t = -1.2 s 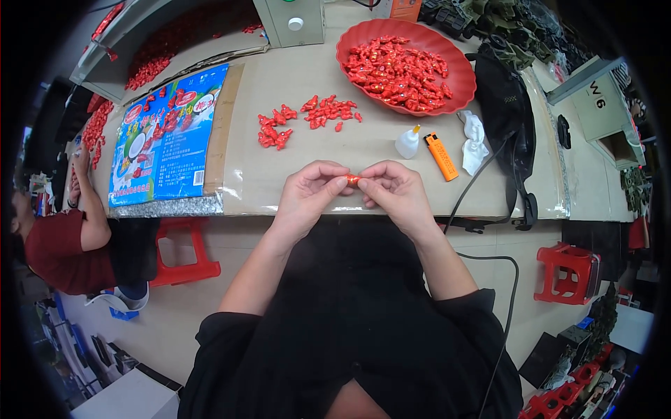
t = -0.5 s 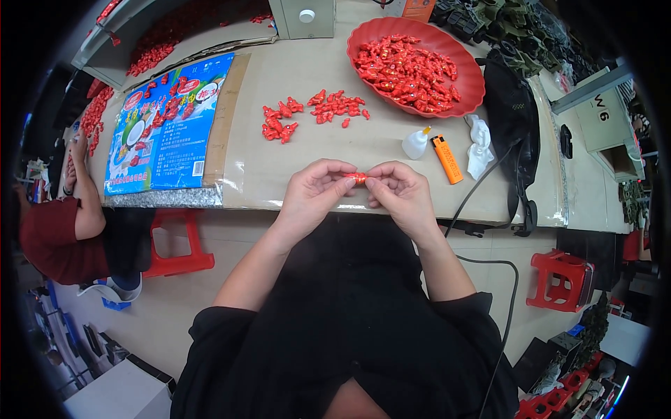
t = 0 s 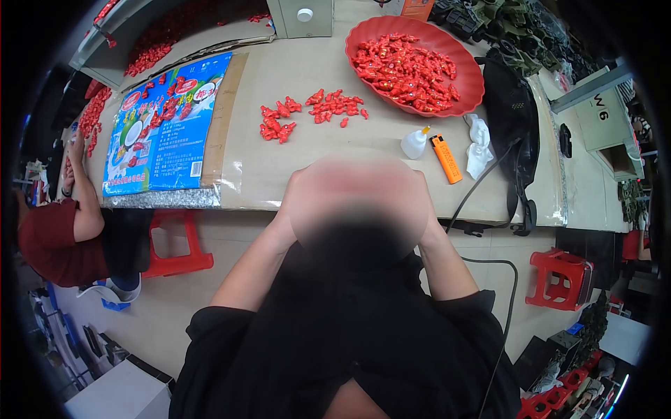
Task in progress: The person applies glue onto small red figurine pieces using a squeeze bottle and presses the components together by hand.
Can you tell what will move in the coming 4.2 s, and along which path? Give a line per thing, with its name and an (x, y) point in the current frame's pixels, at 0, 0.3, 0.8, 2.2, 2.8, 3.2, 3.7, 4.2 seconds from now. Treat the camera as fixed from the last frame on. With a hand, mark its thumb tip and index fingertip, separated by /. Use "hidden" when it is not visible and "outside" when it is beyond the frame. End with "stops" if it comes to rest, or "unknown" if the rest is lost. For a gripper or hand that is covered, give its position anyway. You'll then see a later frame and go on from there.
small red figurine piece: (286, 131) (286, 131) hidden (306, 134) (353, 174) (338, 154) stops
white glue squeeze bottle with yellow nozzle: (414, 144) (414, 144) (414, 144) (411, 143) (376, 175) (420, 145) (406, 163) (398, 169)
left hand: (352, 186)/(355, 175) (350, 185)/(353, 175) (381, 87)/(379, 78) (300, 145)/(302, 132) (356, 185)/(368, 165) (343, 166)/(342, 145) (342, 167)/(343, 152) (342, 169)/(343, 153)
right hand: (367, 182)/(366, 181) (367, 183)/(365, 180) (386, 181)/(381, 174) (413, 149)/(429, 133) (388, 170)/(372, 152) (425, 149)/(424, 136) (408, 168)/(411, 154) (396, 176)/(405, 162)

